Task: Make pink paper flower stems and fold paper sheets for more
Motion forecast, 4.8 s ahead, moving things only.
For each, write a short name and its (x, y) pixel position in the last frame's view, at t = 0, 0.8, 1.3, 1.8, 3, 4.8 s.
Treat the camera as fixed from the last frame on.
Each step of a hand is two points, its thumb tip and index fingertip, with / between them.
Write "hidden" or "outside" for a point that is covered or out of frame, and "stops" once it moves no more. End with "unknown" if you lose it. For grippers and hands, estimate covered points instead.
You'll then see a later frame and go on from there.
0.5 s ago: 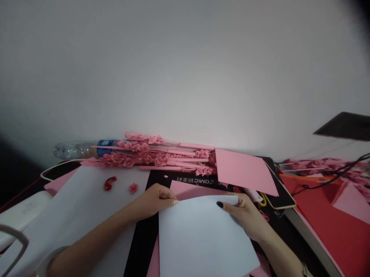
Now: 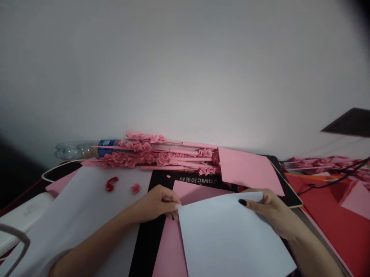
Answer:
white paper sheet: (231, 237) (214, 234) (221, 231) hidden hidden hidden
large creased pink paper sheet: hidden hidden outside (205, 220) (199, 200) (198, 270)
left hand: (183, 207)/(181, 213) (175, 201)/(182, 186) (173, 196)/(177, 198) (174, 185)/(170, 194) (178, 186)/(176, 168) (176, 229)/(166, 232)
right hand: (243, 205)/(238, 200) (229, 201)/(224, 196) (228, 198)/(220, 192) unknown

